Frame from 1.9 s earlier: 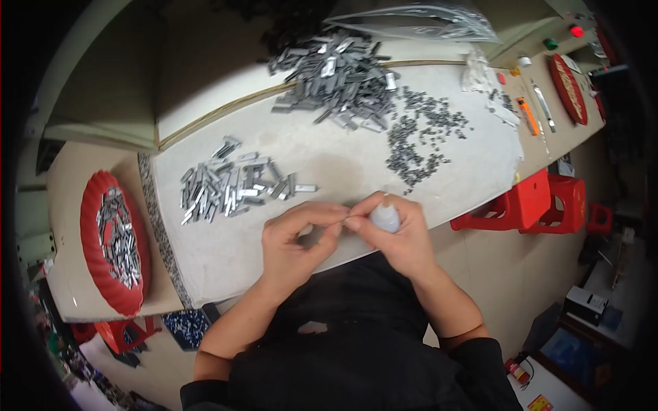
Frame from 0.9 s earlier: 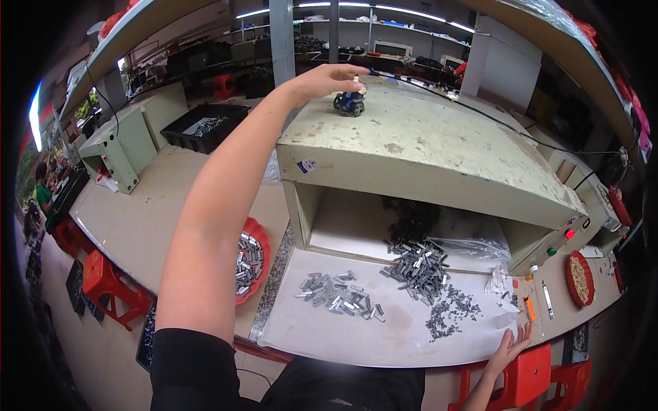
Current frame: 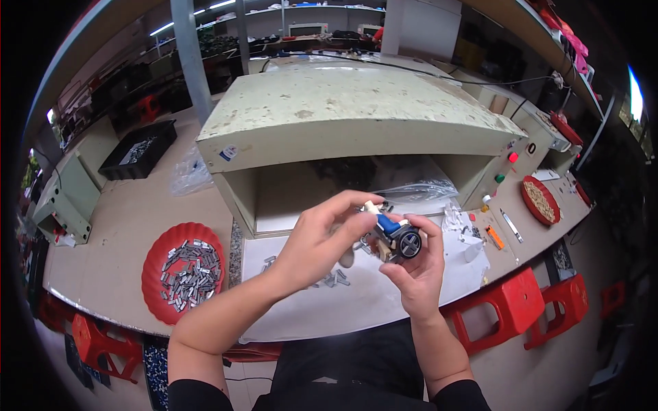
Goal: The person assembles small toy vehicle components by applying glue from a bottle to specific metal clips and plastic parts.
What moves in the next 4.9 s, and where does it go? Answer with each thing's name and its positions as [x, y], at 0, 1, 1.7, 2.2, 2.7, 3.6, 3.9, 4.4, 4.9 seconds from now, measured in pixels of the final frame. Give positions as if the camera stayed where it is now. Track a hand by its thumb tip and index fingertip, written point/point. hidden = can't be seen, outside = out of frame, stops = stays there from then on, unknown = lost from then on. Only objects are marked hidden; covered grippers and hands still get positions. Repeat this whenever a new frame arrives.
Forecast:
blue toy figure in a wheelchair: [392, 235] [377, 267] [382, 280] [384, 285] [386, 284] [374, 290] [376, 297] [373, 306] [384, 297]
left hand: [374, 222]/[379, 203] [365, 259]/[371, 252] [374, 273]/[379, 249] [376, 276]/[384, 243] [381, 279]/[389, 247] [361, 278]/[377, 255] [363, 279]/[383, 261] [365, 282]/[389, 269] [381, 304]/[384, 256]
right hand: [377, 268]/[412, 217] [381, 272]/[384, 256] [359, 303]/[392, 266] [357, 309]/[397, 274] [365, 308]/[396, 274] [397, 288]/[399, 271] [388, 290]/[391, 274] [386, 288]/[389, 275] [394, 295]/[396, 282]

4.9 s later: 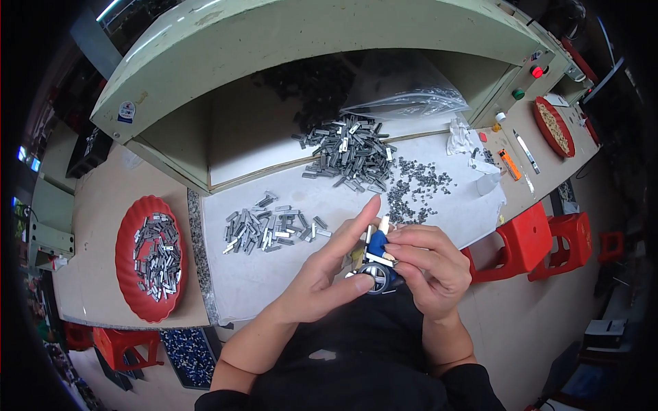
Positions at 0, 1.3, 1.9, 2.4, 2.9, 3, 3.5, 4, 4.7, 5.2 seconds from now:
blue toy figure in a wheelchair: [376, 260] [379, 257] [379, 256] [365, 253] [366, 253] [368, 252] [364, 247] [362, 249] [361, 246] [364, 244]
left hand: [370, 282]/[371, 204] [398, 285]/[368, 202] [389, 290]/[377, 211] [376, 284]/[362, 215] [377, 283]/[364, 217] [377, 282]/[365, 219] [363, 268]/[353, 214] [351, 257]/[349, 213] [351, 250]/[348, 211] [351, 240]/[352, 211]
right hand: [389, 264]/[390, 249] [396, 250]/[389, 247] [400, 251]/[393, 245] [376, 273]/[379, 245] [376, 271]/[378, 237] [373, 271]/[377, 231] [365, 276]/[375, 233] [363, 280]/[372, 237] [365, 271]/[369, 234] [373, 256]/[365, 224]

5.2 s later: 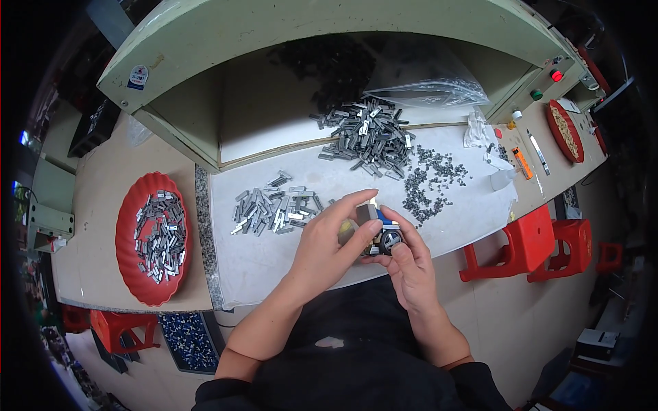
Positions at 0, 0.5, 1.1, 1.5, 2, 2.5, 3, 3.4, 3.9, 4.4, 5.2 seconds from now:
blue toy figure in a wheelchair: [382, 230] [382, 231] [383, 232] [375, 239] [384, 236] [390, 234] [310, 158] [179, 81] hidden outside outside
left hand: [370, 225]/[372, 195] [368, 228]/[373, 194] [367, 234]/[374, 195] [362, 239]/[368, 201] [362, 241]/[373, 210] [373, 237]/[382, 205] [314, 204]/[303, 129] [187, 120]/[205, 30] [130, 5]/outside outside [384, 352]/[382, 232]
right hand: [391, 243]/[384, 210] [389, 246]/[383, 210] [381, 257]/[387, 214] [366, 270]/[394, 214] [368, 268]/[405, 222] [376, 268]/[412, 223] [375, 260]/[406, 202] [372, 250]/[377, 224] [371, 246]/[371, 231] [380, 243]/[378, 228] [388, 252]/[357, 239]

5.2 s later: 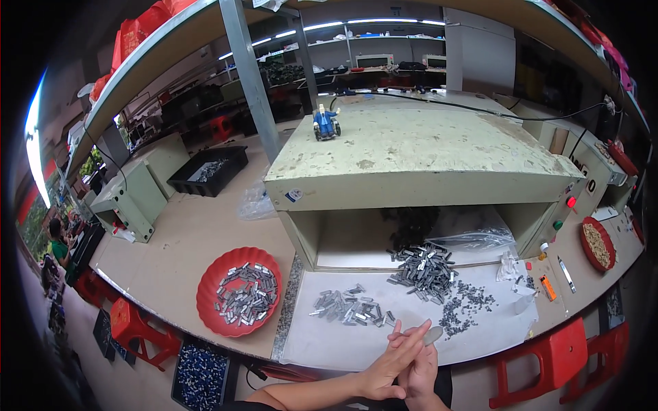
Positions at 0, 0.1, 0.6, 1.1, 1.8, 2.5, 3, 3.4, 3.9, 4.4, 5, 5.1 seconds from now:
translucent glue bottle: [521, 305] [521, 305] [521, 305] [521, 305] [526, 314] [421, 345] [420, 345] [452, 347] [448, 350] [450, 351] [497, 316] [491, 313]
gray metal clip: hidden hidden hidden hidden hidden [397, 340] [403, 335] [406, 338] [407, 341] [411, 342] [405, 341] [405, 342]
left hand: [396, 404]/[416, 330] [408, 404]/[428, 339] unknown
right hand: [417, 342]/[399, 333] [417, 350]/[399, 341] [419, 352]/[421, 324] [517, 332]/[528, 321] [521, 307]/[534, 298] [414, 352]/[420, 332] [411, 352]/[421, 335] [448, 357]/[459, 339] [439, 362]/[459, 349] [438, 362]/[457, 350] [485, 317]/[490, 310] [482, 315]/[485, 311]

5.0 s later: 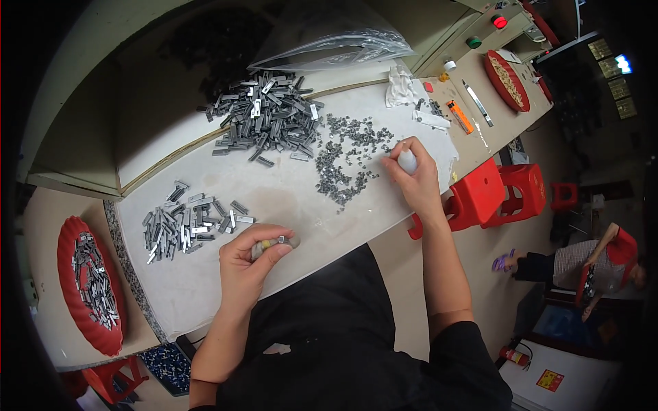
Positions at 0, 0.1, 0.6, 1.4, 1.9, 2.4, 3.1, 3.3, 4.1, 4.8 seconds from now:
translucent glue bottle: [407, 161] [396, 157] [380, 156] [382, 154] [384, 152] [392, 151] [398, 138] [394, 136] [392, 135] [364, 216]
gray metal clip: [281, 239] [281, 240] [283, 241] [287, 241] [288, 240] hidden hidden hidden hidden [294, 240]
right hand: [385, 161]/[391, 150] [380, 158]/[383, 153] [371, 160]/[378, 153] [370, 154]/[378, 150] [372, 155]/[378, 149] [382, 150]/[386, 145] [386, 142]/[390, 136] [383, 140]/[389, 134] [383, 140]/[389, 134] [338, 221]/[335, 213]

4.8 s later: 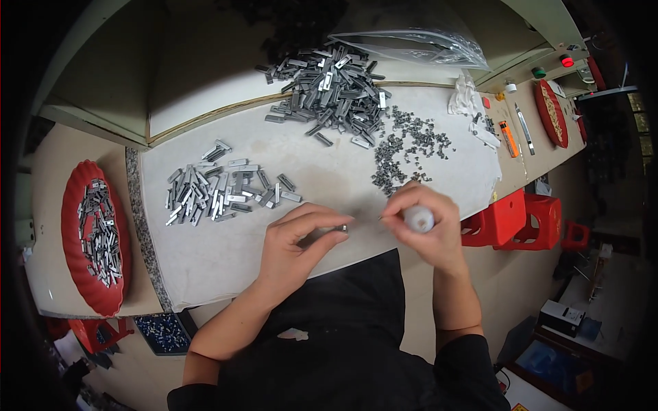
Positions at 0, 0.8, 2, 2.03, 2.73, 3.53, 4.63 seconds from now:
translucent glue bottle: [418, 219] [389, 231] [384, 228] [384, 229] [400, 221] [415, 205] [445, 223]
gray metal clip: [340, 228] [345, 228] [340, 227] [340, 227] [298, 192] hidden hidden
tiny dark gray plastic part: [381, 217] [351, 228] hidden hidden hidden hidden hidden
left hand: [340, 237]/[345, 220] [343, 237]/[348, 219] [334, 233]/[341, 219] [333, 234]/[341, 220] [284, 206]/[287, 192] [349, 164]/[357, 155] [364, 216]/[370, 203]
right hand: [389, 218]/[391, 209] [364, 233]/[360, 223] [350, 228]/[350, 222] [349, 228]/[349, 223] [363, 223]/[367, 210] [402, 209]/[413, 175] [445, 228]/[450, 203]

